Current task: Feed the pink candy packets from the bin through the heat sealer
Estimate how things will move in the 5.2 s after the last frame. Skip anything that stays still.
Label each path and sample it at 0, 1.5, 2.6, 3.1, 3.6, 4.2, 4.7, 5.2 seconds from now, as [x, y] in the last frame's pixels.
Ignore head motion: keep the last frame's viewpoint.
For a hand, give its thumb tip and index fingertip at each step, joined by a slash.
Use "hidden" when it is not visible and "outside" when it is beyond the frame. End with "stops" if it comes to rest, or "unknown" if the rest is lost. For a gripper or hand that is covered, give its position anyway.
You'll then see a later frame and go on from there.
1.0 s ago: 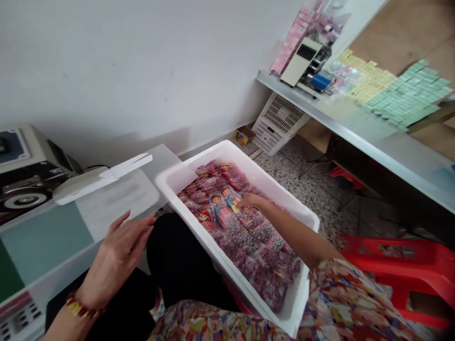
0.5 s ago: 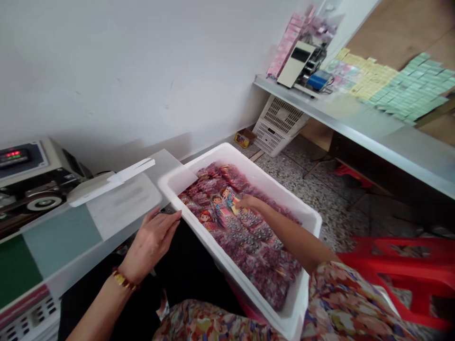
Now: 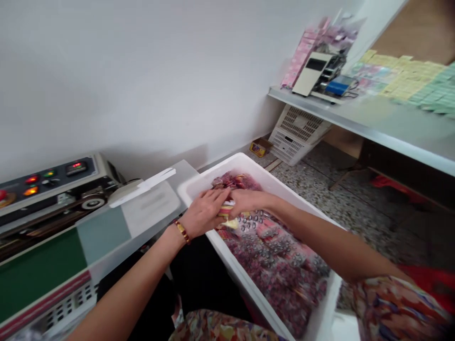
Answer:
pink doll-print candy packet: hidden [113, 221] outside outside hidden hidden hidden hidden
yellow doll-print candy packet: hidden [139, 207] [117, 217] [111, 220] [27, 265] outside outside hidden
pink doll-print candy packet: hidden hidden hidden [121, 211] [107, 221] [103, 223] [6, 273] [6, 273]
striped doll-print candy packet: hidden hidden hidden hidden hidden [116, 210] [119, 213] [125, 205]
left hand: [222, 215]/[228, 188] [116, 218]/[120, 207] [119, 217]/[125, 208] [119, 219]/[122, 208] [88, 229]/[96, 217] [112, 223]/[114, 214] [107, 224]/[119, 211] [119, 218]/[133, 208]
right hand: [231, 217]/[224, 204] [156, 199]/[147, 189] [143, 205]/[137, 201] [147, 205]/[141, 200] [119, 211]/[112, 207] [148, 206]/[143, 202] [151, 207]/[144, 210] [145, 206]/[136, 201]

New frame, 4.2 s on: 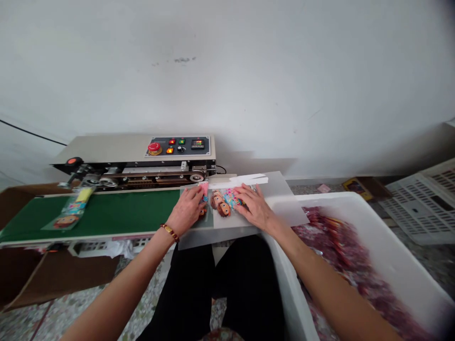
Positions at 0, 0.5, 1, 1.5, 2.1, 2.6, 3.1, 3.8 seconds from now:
pink doll-print candy packet: [203, 201] [146, 204] [146, 204] [146, 204] hidden hidden hidden hidden
striped doll-print candy packet: [220, 199] [217, 200] [226, 196] [217, 200] [218, 202] [208, 202] [158, 203] [67, 207]
pink doll-print candy packet: hidden [230, 208] [232, 209] [235, 207] [237, 210] [238, 204] [213, 202] [212, 203]
yellow doll-print candy packet: hidden hidden hidden hidden hidden [247, 207] [239, 206] [227, 205]
left hand: [203, 202]/[206, 194] [202, 202]/[213, 194] [213, 203]/[224, 199] [214, 195]/[220, 191] [218, 203]/[225, 190] [206, 202]/[213, 187] [189, 197]/[194, 192] [209, 207]/[218, 194]
right hand: [236, 204]/[232, 196] [238, 207]/[229, 205] [234, 202]/[228, 193] [237, 196]/[231, 192] [227, 184]/[220, 184] [247, 193]/[240, 189] [218, 198]/[211, 193] [220, 183]/[214, 184]

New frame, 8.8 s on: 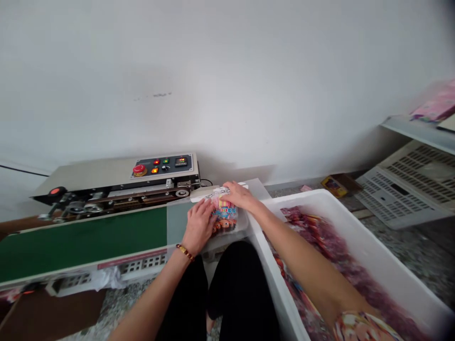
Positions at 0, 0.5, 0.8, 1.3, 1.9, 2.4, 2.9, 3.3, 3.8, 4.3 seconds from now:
pink doll-print candy packet: [216, 216] [202, 218] [201, 219] [191, 217] [118, 226] [118, 226] hidden hidden hidden hidden
pink doll-print candy packet: [225, 213] [209, 216] [209, 218] [206, 214] [193, 211] [160, 220] [92, 231] [92, 231] hidden hidden
striped doll-print candy packet: hidden hidden hidden hidden [201, 214] [200, 214] [192, 214] [143, 218] [77, 232] [77, 232]
pink doll-print candy packet: hidden hidden hidden hidden hidden hidden [204, 213] [196, 213] [192, 215] [157, 221]
pink doll-print candy packet: hidden hidden hidden hidden hidden hidden hidden hidden [224, 216] [205, 216]
left hand: [212, 213]/[214, 204] [200, 216]/[203, 207] [201, 218]/[203, 206] [191, 215]/[195, 203] [197, 216]/[201, 205] [162, 222]/[166, 209] [194, 216]/[196, 204] [175, 216]/[180, 207] [193, 218]/[198, 206] [160, 219]/[164, 211]
right hand: [222, 198]/[222, 187] [215, 204]/[212, 201] [204, 199]/[201, 202] [211, 202]/[208, 203] [208, 204]/[204, 203] [198, 209]/[194, 207] [216, 209]/[212, 203] [202, 208]/[195, 203] [221, 212]/[216, 205] [201, 210]/[197, 207]

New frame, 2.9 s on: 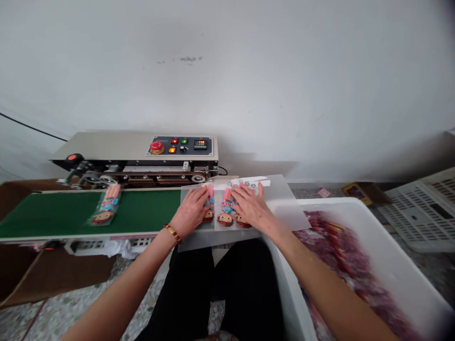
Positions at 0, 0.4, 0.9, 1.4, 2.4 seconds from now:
striped doll-print candy packet: [209, 204] [158, 199] [93, 204] [93, 204] hidden
pink doll-print candy packet: [227, 207] [215, 204] [211, 205] [171, 204] [36, 204]
pink doll-print candy packet: hidden hidden [241, 210] [221, 207] [187, 202]
left hand: [209, 204]/[212, 193] [190, 202]/[196, 193] [209, 207]/[215, 195] [174, 202]/[178, 194] [187, 205]/[192, 194]
right hand: [234, 202]/[229, 194] [219, 198]/[212, 191] [239, 206]/[234, 198] [218, 200]/[213, 195] [234, 205]/[228, 196]

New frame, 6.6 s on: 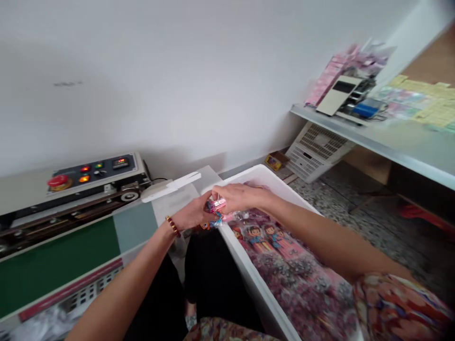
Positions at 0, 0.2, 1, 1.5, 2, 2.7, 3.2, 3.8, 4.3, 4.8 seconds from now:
pink doll-print candy packet: [215, 211] [193, 207] [167, 203] [146, 214] [64, 246] [64, 246] hidden hidden hidden hidden
pink doll-print candy packet: hidden hidden [178, 202] [165, 204] [159, 208] [88, 237] outside outside hidden hidden
pink doll-print candy packet: hidden hidden hidden hidden hidden [154, 209] [132, 219] [14, 266] [14, 266] hidden
pink doll-print candy packet: hidden hidden hidden hidden hidden hidden [157, 208] [147, 210] [138, 216] [46, 254]
pink doll-print candy packet: hidden hidden hidden hidden hidden hidden [165, 207] [158, 209] [151, 211] [149, 214]
left hand: [221, 217]/[222, 197] [199, 208]/[195, 197] [167, 210]/[167, 198] [148, 218]/[150, 205] [156, 212]/[158, 202] [137, 216]/[141, 207] [131, 223]/[137, 208] [153, 216]/[151, 204] [139, 219]/[142, 206] [156, 217]/[159, 205]
right hand: [223, 212]/[214, 201] [202, 192]/[199, 181] [179, 190]/[183, 177] [172, 199]/[170, 194] [166, 195]/[162, 195] [158, 198]/[150, 199] [167, 203]/[162, 200] [173, 204]/[167, 203] [161, 209]/[156, 205] [159, 193]/[155, 195]

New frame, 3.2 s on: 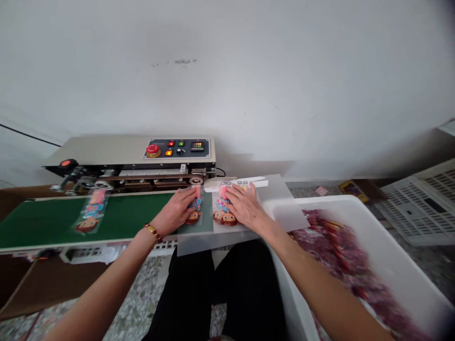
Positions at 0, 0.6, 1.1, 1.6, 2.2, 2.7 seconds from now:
pink doll-print candy packet: [194, 206] [114, 211] [114, 211] hidden hidden hidden
pink doll-print candy packet: [220, 206] [209, 202] [199, 204] [132, 209] [132, 209] hidden
pink doll-print candy packet: [229, 209] [221, 208] [215, 207] [211, 209] [203, 206] [141, 207]
yellow doll-print candy packet: hidden hidden hidden [241, 212] [241, 207] [220, 205]
pink doll-print candy packet: hidden hidden hidden hidden [246, 213] [232, 208]
left hand: [190, 207]/[198, 194] [211, 209]/[212, 196] [198, 206]/[202, 194] [213, 211]/[219, 200] [203, 209]/[208, 197] [216, 207]/[222, 197]
right hand: [228, 202]/[222, 196] [232, 205]/[226, 200] [220, 206]/[215, 199] [222, 187]/[217, 188] [245, 200]/[238, 196] [232, 193]/[223, 187]

